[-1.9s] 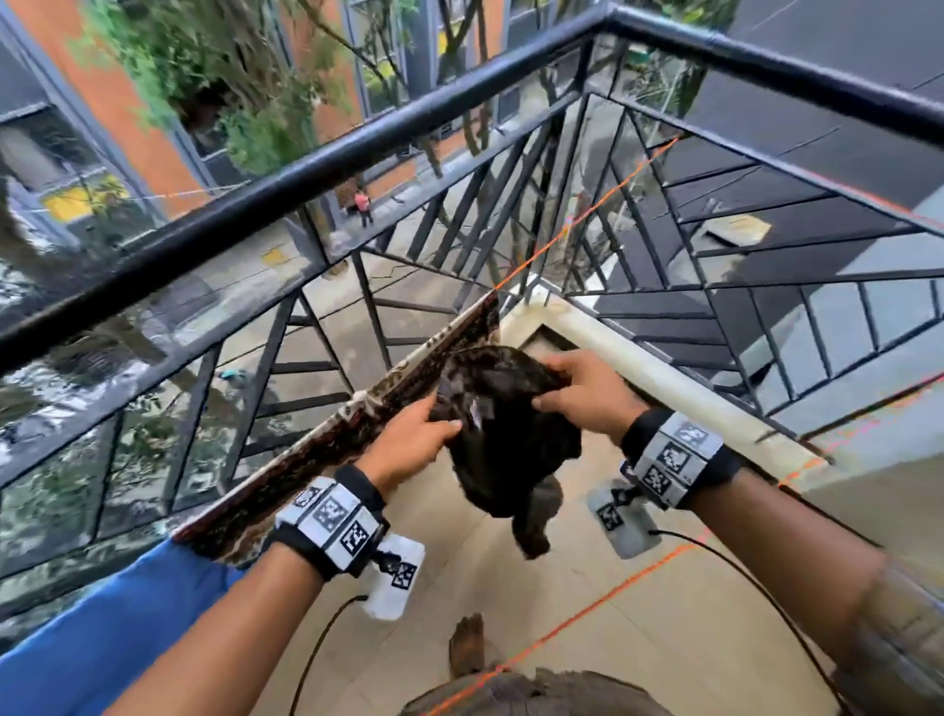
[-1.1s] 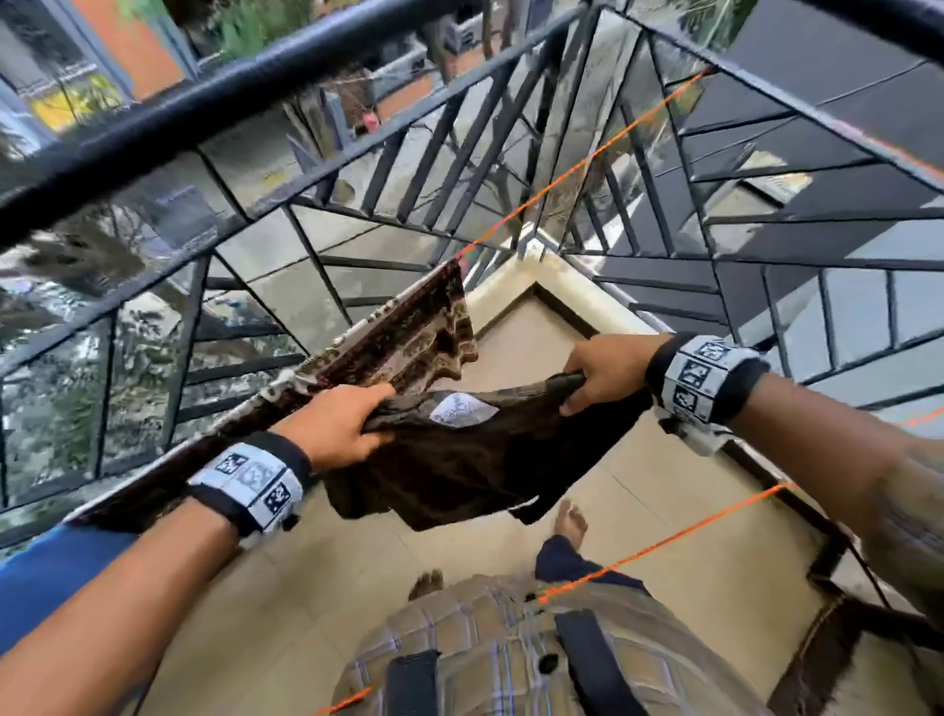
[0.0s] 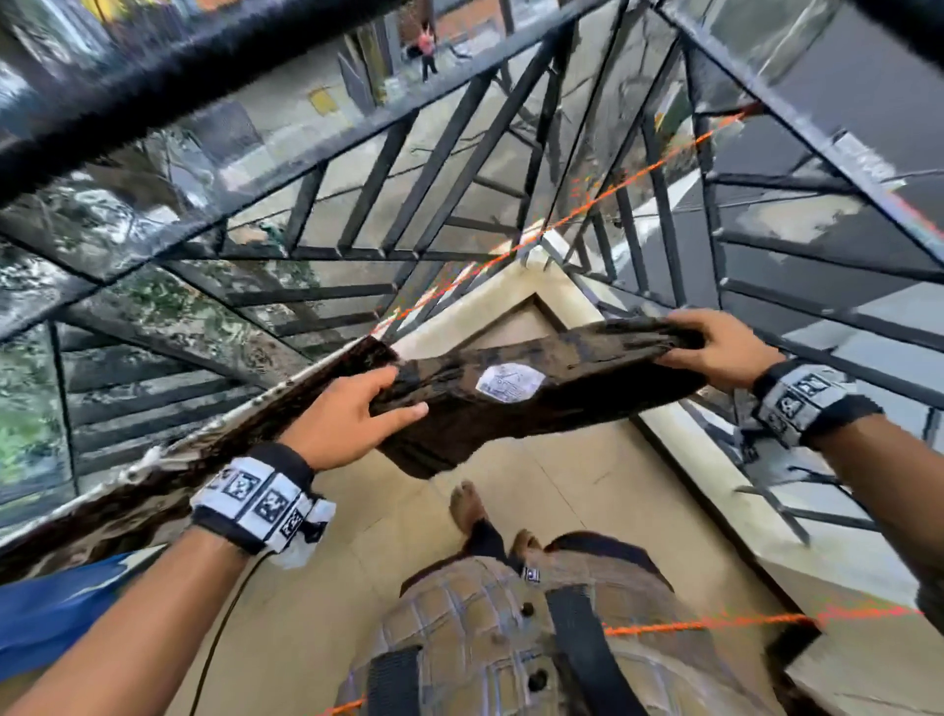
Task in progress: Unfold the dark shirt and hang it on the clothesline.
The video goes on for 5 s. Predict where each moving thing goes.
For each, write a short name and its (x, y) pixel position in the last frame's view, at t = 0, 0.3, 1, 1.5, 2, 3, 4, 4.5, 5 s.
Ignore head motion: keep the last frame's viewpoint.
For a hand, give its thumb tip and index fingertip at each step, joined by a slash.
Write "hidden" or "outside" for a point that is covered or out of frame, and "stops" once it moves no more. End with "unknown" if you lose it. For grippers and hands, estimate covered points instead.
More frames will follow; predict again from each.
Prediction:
dark brown shirt: (524, 396) (576, 344) (489, 345) (516, 279) (539, 274) (560, 263) (550, 283) (582, 252) (559, 272)
left hand: (424, 407)/(422, 393) (435, 395)/(421, 375) (417, 379)/(415, 386) (409, 376)/(398, 399) (418, 308)/(416, 301) (417, 321)/(418, 323) (414, 329)/(414, 327) stops
right hand: (645, 365)/(646, 334) (711, 268)/(709, 244) (400, 241)/(378, 246) (622, 247)/(635, 236) (631, 216)/(638, 207) (676, 90)/(665, 78) (672, 183)/(680, 181) (781, 45)/(780, 44) (700, 136)/(695, 141)

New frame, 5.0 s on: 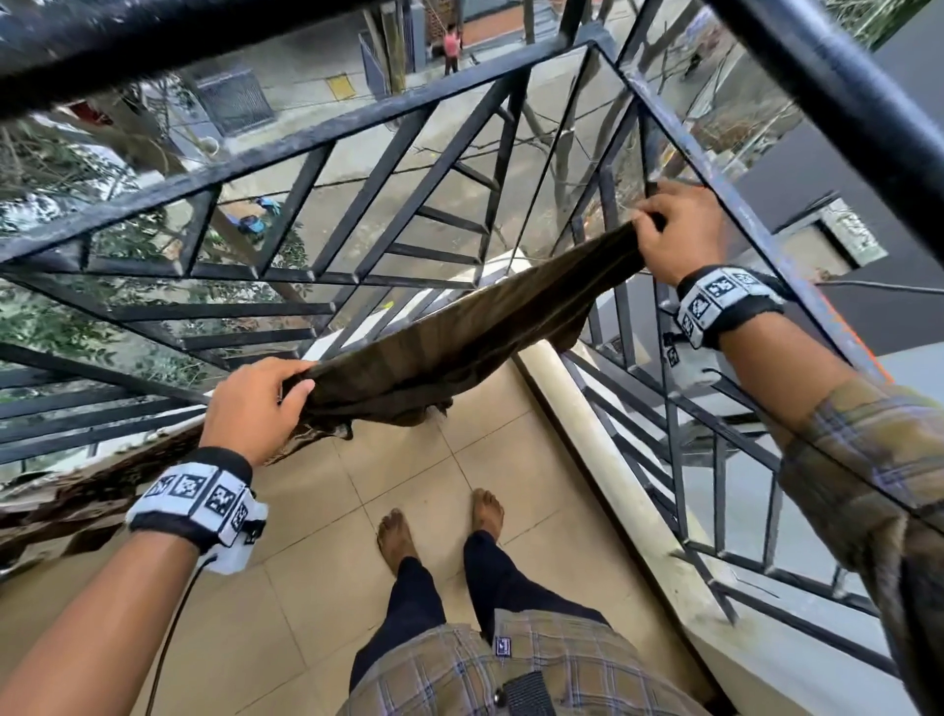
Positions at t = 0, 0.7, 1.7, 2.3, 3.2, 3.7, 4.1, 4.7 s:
dark brown shirt: (472, 337) (460, 334) (471, 335) (471, 316) (477, 324) (452, 342) (433, 421) (433, 421)
left hand: (305, 384)/(308, 368) (265, 334)/(274, 324) (274, 362)/(275, 363) (260, 350)/(263, 352) (282, 375)/(276, 368) (273, 382)/(274, 364) (169, 401)/(179, 386) outside
right hand: (638, 213)/(637, 215) (665, 216)/(654, 196) (667, 211)/(654, 222) (702, 167)/(699, 197) (687, 205)/(690, 205) (631, 229)/(620, 214) (435, 247)/(434, 245) outside

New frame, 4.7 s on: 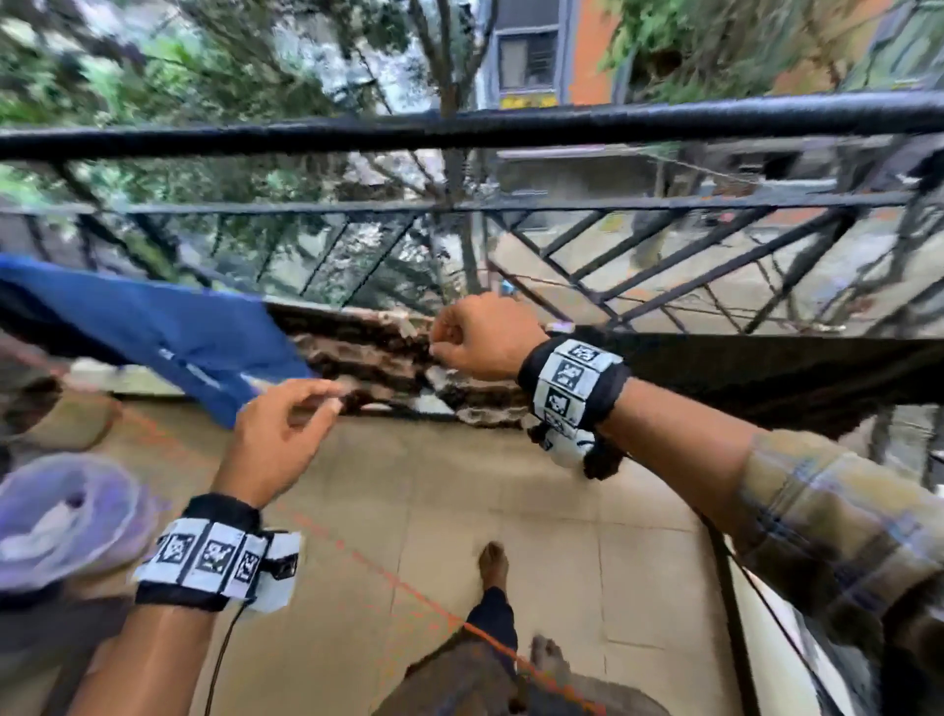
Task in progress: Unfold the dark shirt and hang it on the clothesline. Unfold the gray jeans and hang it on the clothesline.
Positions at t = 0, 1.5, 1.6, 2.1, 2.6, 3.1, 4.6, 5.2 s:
gray jeans: hidden (78, 528) (78, 528) (78, 528) (78, 528) (75, 517) outside outside
left hand: (337, 406)/(345, 396) outside outside outside outside (18, 593)/(1, 591) outside outside
right hand: (434, 348)/(438, 348) outside outside outside outside/(10, 516) (34, 564)/(38, 567) outside outside

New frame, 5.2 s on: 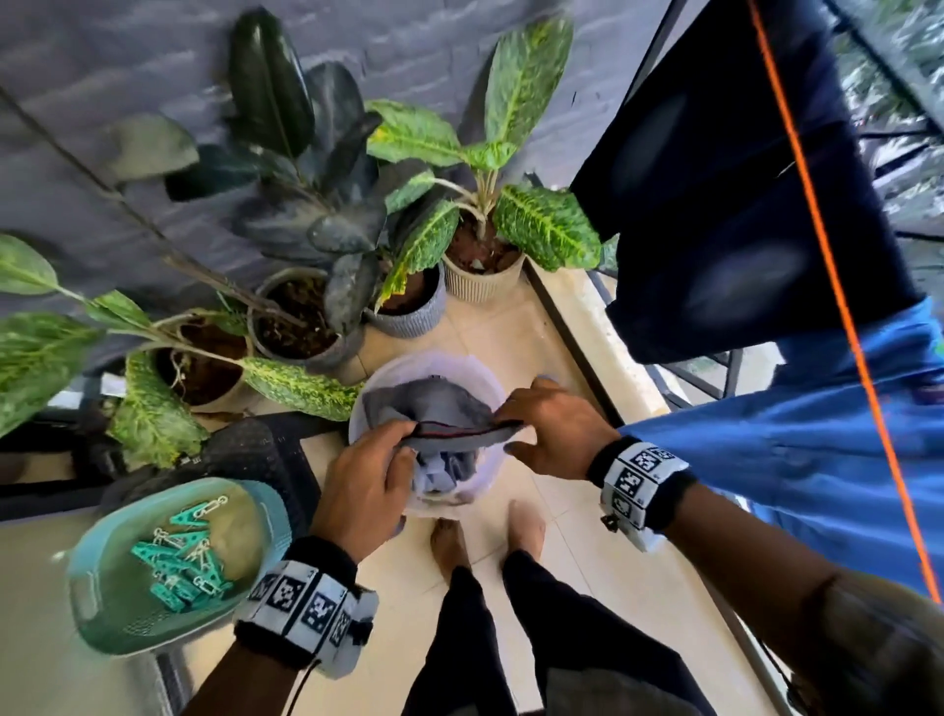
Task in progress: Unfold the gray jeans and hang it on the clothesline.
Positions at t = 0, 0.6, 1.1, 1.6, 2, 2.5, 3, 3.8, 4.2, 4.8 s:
gray jeans: (438, 428) (420, 423) (441, 462) (477, 476) (469, 415) (451, 436) (459, 485) (536, 568) outside hidden
left hand: (407, 449)/(413, 427) (313, 397)/(326, 374) (461, 441)/(440, 367) (448, 454)/(438, 430) (419, 419)/(391, 410) (274, 439)/(280, 411) (336, 470)/(359, 474) unknown
right hand: (510, 447)/(494, 426) (539, 411)/(526, 400) (441, 414)/(410, 352) (554, 529)/(545, 419) (561, 512)/(565, 443) (643, 410)/(663, 436) (686, 512)/(695, 502) unknown

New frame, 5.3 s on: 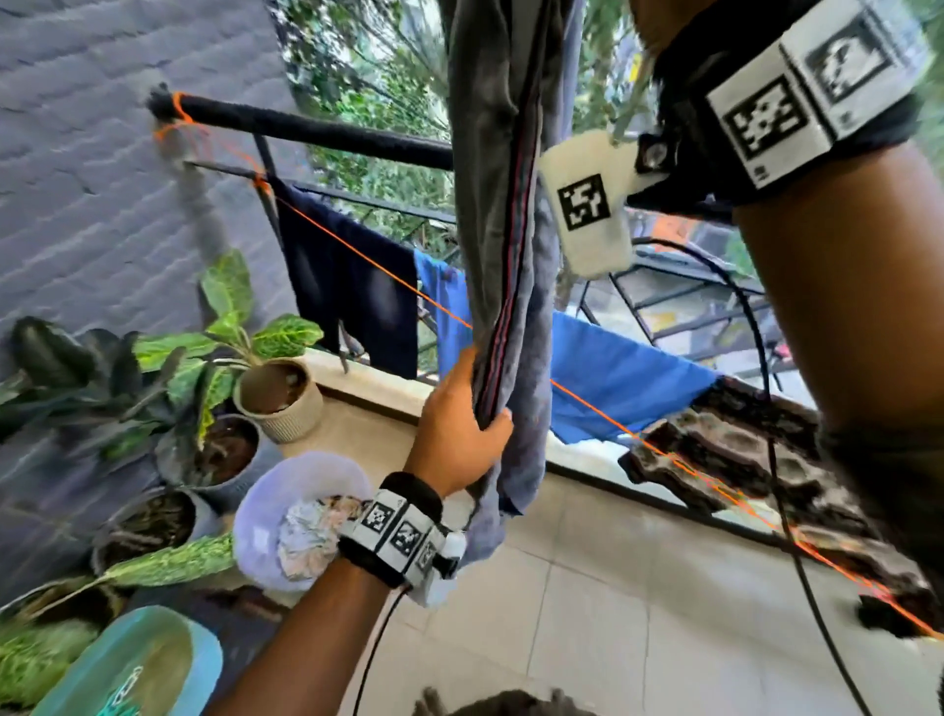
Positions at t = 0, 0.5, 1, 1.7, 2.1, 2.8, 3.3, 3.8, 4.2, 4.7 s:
gray jeans: hidden hidden (768, 412) (910, 472) outside outside (828, 556) (813, 578) (752, 559) (767, 560)

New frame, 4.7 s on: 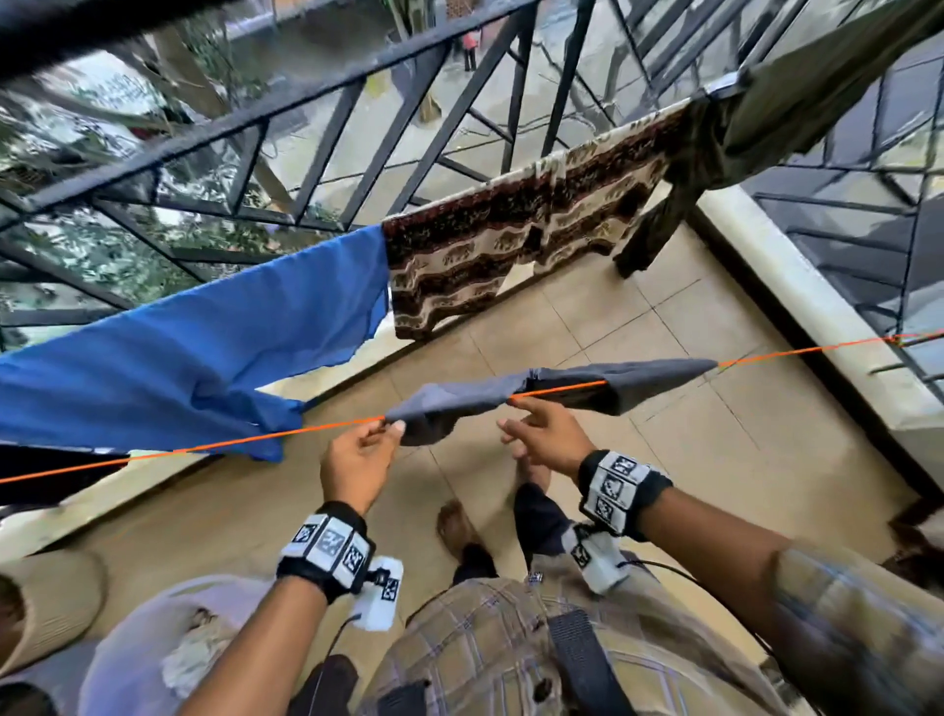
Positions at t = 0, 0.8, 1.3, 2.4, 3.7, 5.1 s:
gray jeans: (531, 391) (518, 424) (535, 409) (594, 404) (644, 409) (631, 427)
left hand: (401, 424)/(391, 430) (366, 441)/(368, 442) (379, 434)/(378, 461) (622, 408)/(623, 411) (631, 375)/(643, 389) (611, 400)/(624, 414)
right hand: (501, 422)/(506, 403) (530, 416)/(540, 430) (574, 416)/(582, 427) (712, 383)/(702, 374) (753, 372)/(743, 369) (737, 407)/(729, 381)

